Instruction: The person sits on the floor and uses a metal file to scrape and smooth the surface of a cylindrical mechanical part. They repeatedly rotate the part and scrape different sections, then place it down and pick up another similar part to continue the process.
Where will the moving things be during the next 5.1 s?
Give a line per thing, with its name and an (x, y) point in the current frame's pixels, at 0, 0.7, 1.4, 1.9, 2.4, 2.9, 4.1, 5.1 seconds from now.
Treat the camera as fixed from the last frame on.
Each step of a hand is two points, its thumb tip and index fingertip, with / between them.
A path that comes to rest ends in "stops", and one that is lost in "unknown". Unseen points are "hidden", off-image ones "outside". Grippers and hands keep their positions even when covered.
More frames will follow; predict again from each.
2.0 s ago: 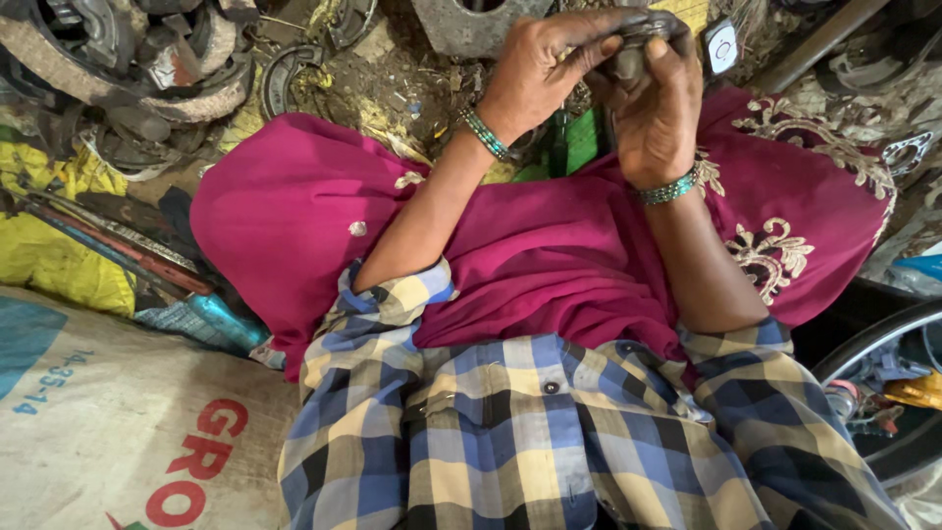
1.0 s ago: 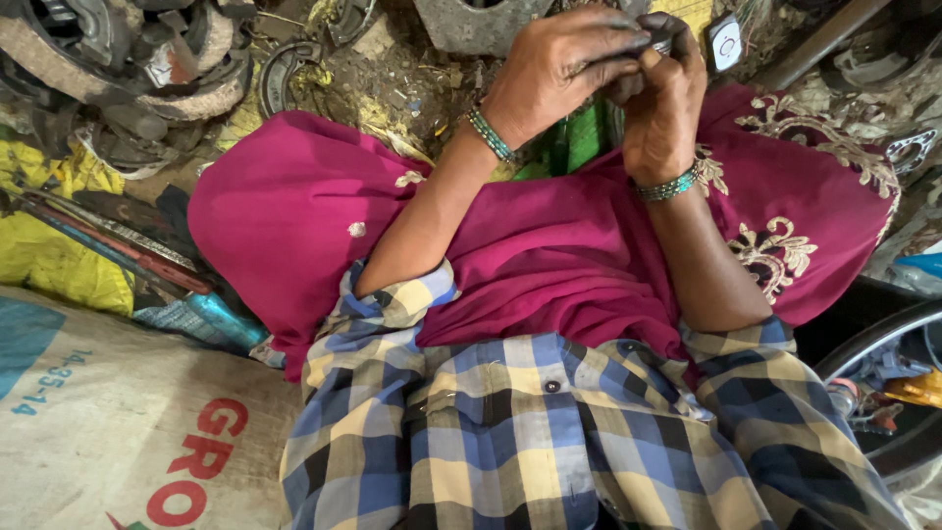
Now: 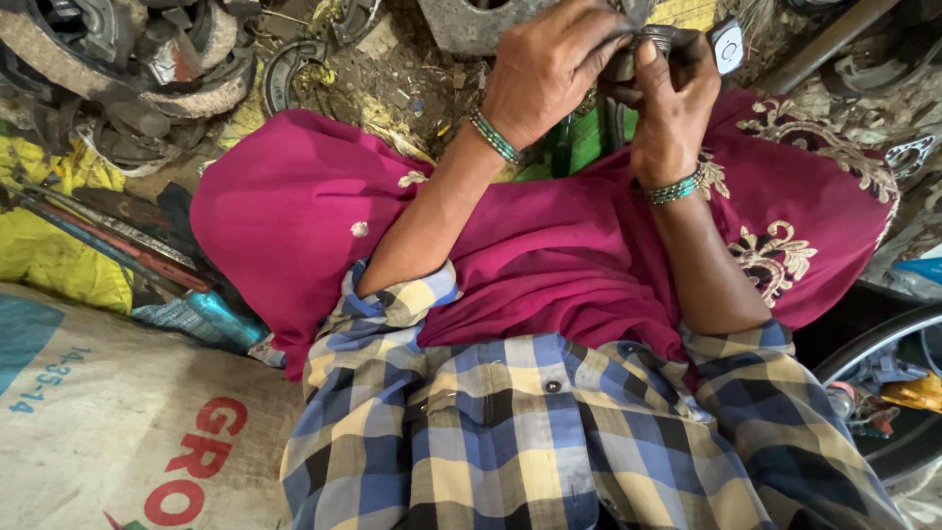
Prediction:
small grooved metal piston: (639, 56) (643, 57) (643, 56) (642, 58) (638, 66) (648, 52) (655, 33) (626, 55)
left hand: (619, 44)/(619, 22) (616, 67)/(613, 9) (612, 57)/(617, 9) (614, 60)/(611, 27) (628, 58)/(633, 29) (635, 42)/(633, 20) (609, 16)/(620, 9) (592, 32)/(589, 17)
right hand: (649, 43)/(655, 34) (646, 45)/(655, 38) (631, 64)/(655, 28) (639, 61)/(651, 34) (653, 53)/(655, 34) (646, 49)/(671, 4) (609, 71)/outside (612, 83)/(662, 25)

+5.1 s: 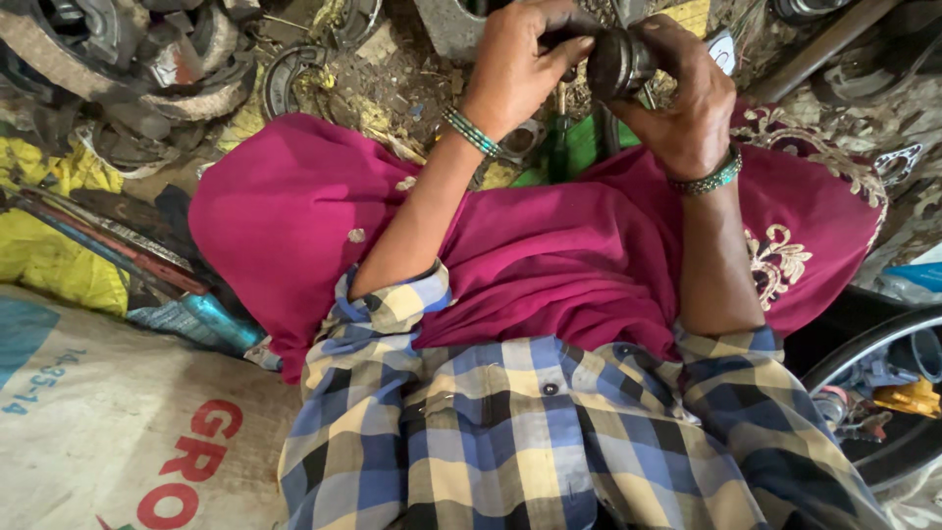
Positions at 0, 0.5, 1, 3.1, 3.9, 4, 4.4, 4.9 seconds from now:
small grooved metal piston: (621, 63) (630, 66) (627, 80) outside (599, 71) (601, 76) (600, 96) (606, 107)
left hand: (588, 40)/(584, 26) (598, 51)/(597, 26) (595, 60)/(592, 42) outside (588, 118)/(599, 40) (596, 126)/(602, 50) (612, 151)/(594, 74) (605, 151)/(615, 90)
right hand: (608, 91)/(656, 34) (624, 85)/(668, 39) (622, 107)/(661, 48) outside (651, 59)/(604, 51) (651, 62)/(603, 46) (654, 68)/(610, 64) (651, 114)/(605, 71)

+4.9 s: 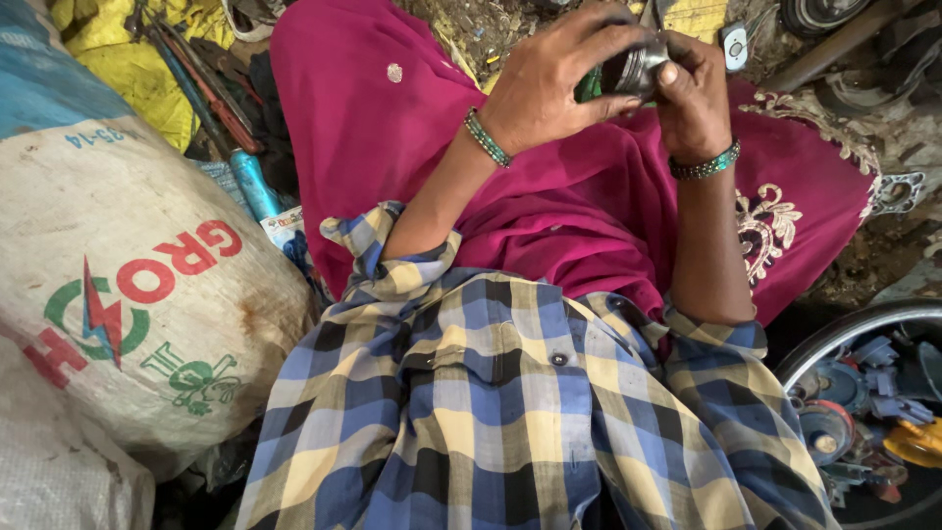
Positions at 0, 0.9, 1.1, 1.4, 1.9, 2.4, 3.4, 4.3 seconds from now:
small grooved metal piston: (634, 68) (630, 70) (630, 68) (624, 65) (636, 60) (627, 64) (603, 77) (597, 79)
left hand: (628, 109)/(643, 35) (620, 110)/(629, 23) (619, 106)/(627, 22) (619, 95)/(621, 22) (621, 105)/(624, 4) (601, 99)/(631, 28) (588, 115)/(596, 38) (584, 114)/(592, 35)
right hand: (671, 76)/(638, 52) (629, 118)/(649, 35) (629, 112)/(655, 33) (631, 113)/(652, 38) (635, 108)/(673, 34) (629, 99)/(661, 17) (602, 110)/(633, 35) (595, 112)/(624, 42)

